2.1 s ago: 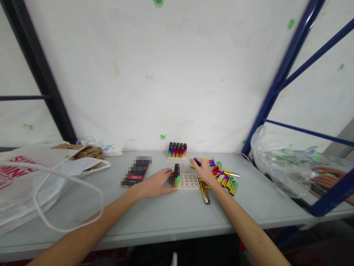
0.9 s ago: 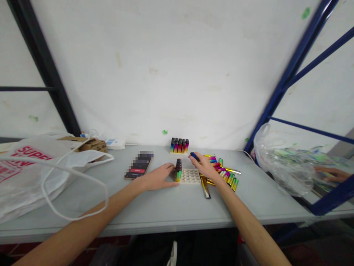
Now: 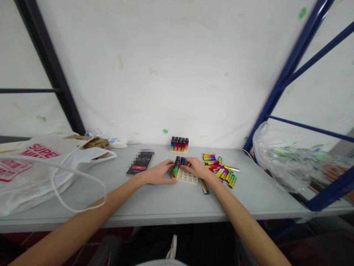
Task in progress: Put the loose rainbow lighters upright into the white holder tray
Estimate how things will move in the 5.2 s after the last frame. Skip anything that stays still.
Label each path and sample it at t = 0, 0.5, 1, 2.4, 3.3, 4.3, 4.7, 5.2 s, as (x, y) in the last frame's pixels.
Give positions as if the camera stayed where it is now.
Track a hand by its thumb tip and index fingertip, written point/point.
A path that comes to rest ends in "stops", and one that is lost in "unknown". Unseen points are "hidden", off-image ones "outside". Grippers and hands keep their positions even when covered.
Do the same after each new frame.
green and gold rainbow lighter: (209, 163) (197, 161) (197, 154) (200, 155) (199, 156) (185, 163) (182, 163) (182, 162)
right hand: (181, 167)/(183, 168) (195, 156)/(195, 156) (194, 155)/(193, 154) (194, 152)/(198, 159) (194, 155)/(199, 160) (183, 163)/(189, 168) (179, 167)/(184, 168) (178, 166)/(187, 170)

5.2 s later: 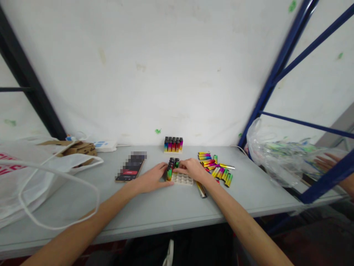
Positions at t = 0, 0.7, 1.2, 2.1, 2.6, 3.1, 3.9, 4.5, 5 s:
silver and gold rainbow lighter: hidden (201, 155) (202, 147) (198, 147) (197, 149) (194, 153) (184, 166) (177, 166) (177, 167)
right hand: (173, 169)/(182, 171) (204, 154)/(199, 154) (201, 147)/(200, 146) (196, 141)/(198, 152) (192, 145)/(197, 155) (189, 151)/(195, 159) (183, 160)/(188, 167) (176, 167)/(182, 170) (202, 154)/(201, 156)

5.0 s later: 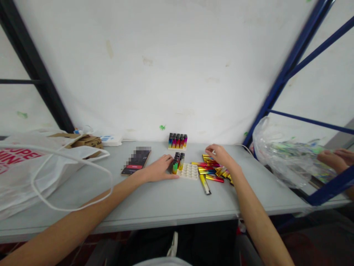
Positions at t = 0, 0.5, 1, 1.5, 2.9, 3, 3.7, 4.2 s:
magenta and gold rainbow lighter: (208, 157) (208, 156) (199, 152) (195, 150) (198, 154) (198, 154) (197, 153) (186, 164)
right hand: (206, 151)/(205, 153) (209, 156)/(209, 157) (199, 147)/(200, 152) (190, 149)/(191, 154) (191, 152)/(197, 158) (192, 152)/(197, 159) (190, 150)/(194, 157) (185, 160)/(190, 167)

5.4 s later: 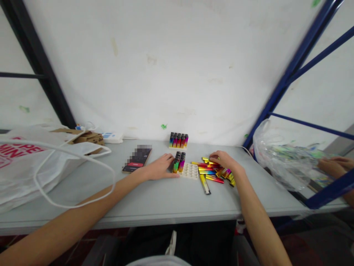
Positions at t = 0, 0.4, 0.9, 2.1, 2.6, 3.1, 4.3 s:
blue and gold rainbow lighter: (207, 160) (205, 150) (200, 153) (202, 153) (201, 153) (191, 164) (180, 168)
right hand: (210, 159)/(209, 160) (206, 151)/(205, 151) (200, 145)/(197, 153) (194, 150)/(200, 158) (194, 150)/(200, 157) (187, 158)/(196, 166) (198, 153)/(199, 158)

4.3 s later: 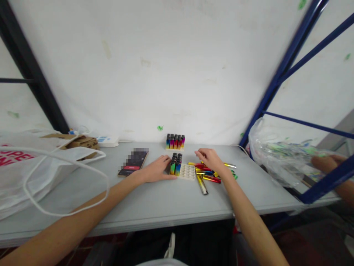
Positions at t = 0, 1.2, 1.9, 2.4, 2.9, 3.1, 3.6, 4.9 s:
red and gold rainbow lighter: hidden (205, 149) (199, 152) (201, 156) (199, 156) (198, 156) (198, 157) (190, 159)
left hand: (177, 178)/(175, 164) (178, 178)/(174, 165) (178, 178)/(175, 164) (176, 178)/(174, 164) (175, 180)/(174, 165) (175, 180)/(174, 166) (176, 180)/(174, 164) (174, 181)/(168, 156)
right hand: (195, 154)/(196, 159) (206, 146)/(203, 148) (199, 146)/(198, 155) (200, 148)/(203, 158) (197, 146)/(200, 161) (196, 146)/(199, 161) (195, 151)/(199, 162) (188, 156)/(189, 158)

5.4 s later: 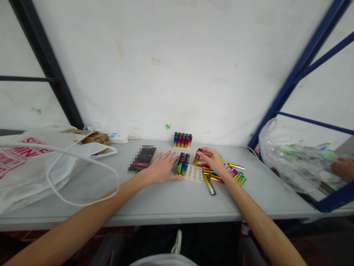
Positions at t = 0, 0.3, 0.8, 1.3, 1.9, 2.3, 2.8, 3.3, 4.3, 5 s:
red and gold rainbow lighter: (197, 157) (195, 158) (193, 160) stops
pink and gold rainbow lighter: hidden hidden hidden hidden (202, 163) (202, 157) (205, 150) (207, 151) (208, 152) (196, 160)
right hand: (197, 153)/(198, 155) (196, 154)/(196, 156) (191, 161)/(194, 159) (190, 163)/(194, 164) (198, 159)/(197, 159) (198, 159)/(197, 157) (204, 148)/(203, 147) (204, 146)/(202, 152) (203, 149)/(206, 157) (194, 159)/(197, 166)

